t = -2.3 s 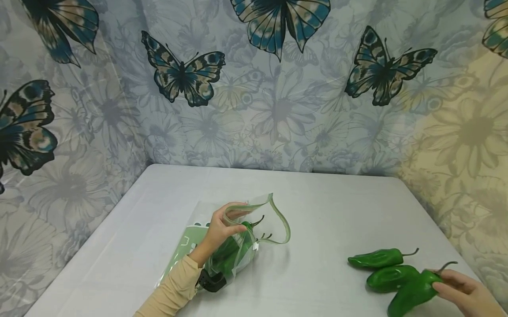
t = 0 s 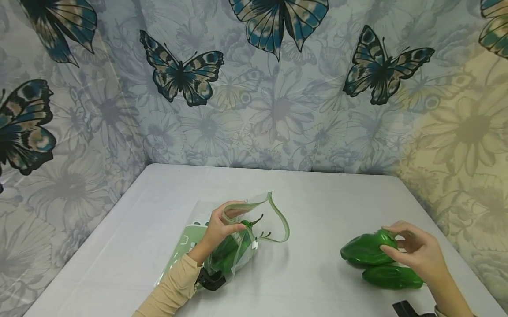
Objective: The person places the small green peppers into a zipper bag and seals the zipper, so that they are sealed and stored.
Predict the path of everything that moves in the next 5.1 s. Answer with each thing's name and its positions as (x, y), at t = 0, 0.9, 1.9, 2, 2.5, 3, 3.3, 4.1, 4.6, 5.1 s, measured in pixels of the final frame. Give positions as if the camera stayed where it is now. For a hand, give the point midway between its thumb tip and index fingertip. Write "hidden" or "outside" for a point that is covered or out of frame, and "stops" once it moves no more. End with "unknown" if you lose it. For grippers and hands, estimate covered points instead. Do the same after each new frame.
green pepper: (371, 244) (349, 239) (333, 227) (332, 227) (320, 219) (312, 215) (301, 213) (287, 211) (278, 214) (270, 217)
right hand: (390, 242) (366, 233) (357, 225) (356, 224) (344, 218) (337, 214) (327, 214) (312, 207) (302, 209) (296, 215)

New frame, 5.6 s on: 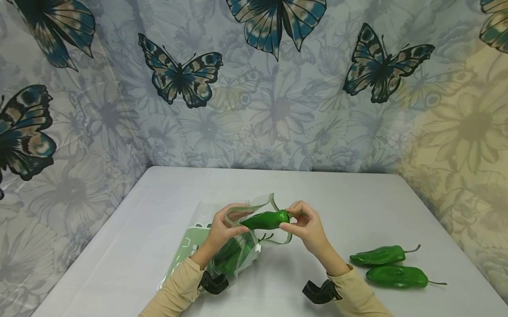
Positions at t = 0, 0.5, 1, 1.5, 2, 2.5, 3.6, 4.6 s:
green pepper: (266, 220) (261, 226) (258, 228) (254, 232) (251, 234) (246, 236) (239, 242) hidden
right hand: (291, 222) (284, 227) (279, 228) (275, 230) (270, 230) (265, 229) (252, 233) (292, 227)

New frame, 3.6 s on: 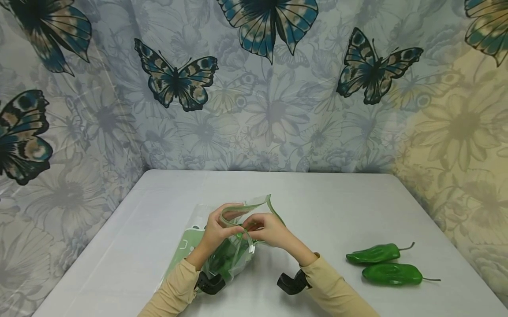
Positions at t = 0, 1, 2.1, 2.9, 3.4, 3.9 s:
right hand: (248, 233) (288, 227) (371, 233) (389, 239) (404, 246) (409, 253)

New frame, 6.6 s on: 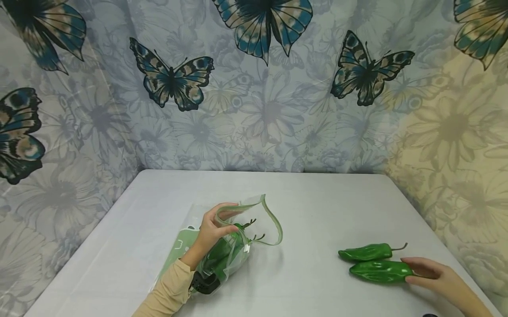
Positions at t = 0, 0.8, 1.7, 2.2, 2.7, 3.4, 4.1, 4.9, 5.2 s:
green pepper: (381, 271) (382, 267) (384, 264) (386, 264) (387, 261) (388, 257) (370, 248) (366, 234) (361, 231)

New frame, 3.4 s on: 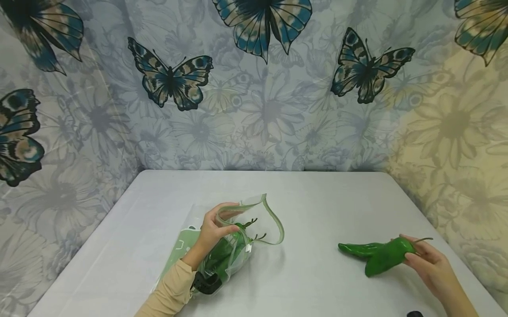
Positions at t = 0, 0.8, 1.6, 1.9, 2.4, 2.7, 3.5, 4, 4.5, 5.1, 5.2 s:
green pepper: (390, 255) (371, 247) (368, 233) (363, 230) (354, 227) (346, 224) (328, 218) (320, 210) (303, 209) (281, 206) (278, 206)
right hand: (414, 247) (391, 240) (388, 230) (384, 228) (374, 225) (367, 225) (349, 217) (340, 210) (326, 205) (304, 205) (301, 205)

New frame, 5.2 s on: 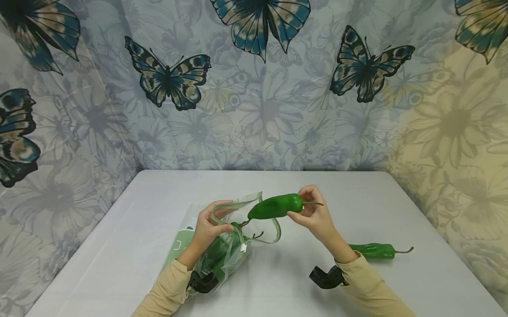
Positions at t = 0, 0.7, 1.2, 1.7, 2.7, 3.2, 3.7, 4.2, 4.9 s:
green pepper: (276, 206) (262, 207) (255, 209) (250, 211) (244, 214) (240, 216) (233, 220) (231, 223) (224, 236)
right hand: (299, 206) (284, 208) (276, 210) (269, 211) (262, 211) (256, 213) (247, 216) (245, 221) (242, 228)

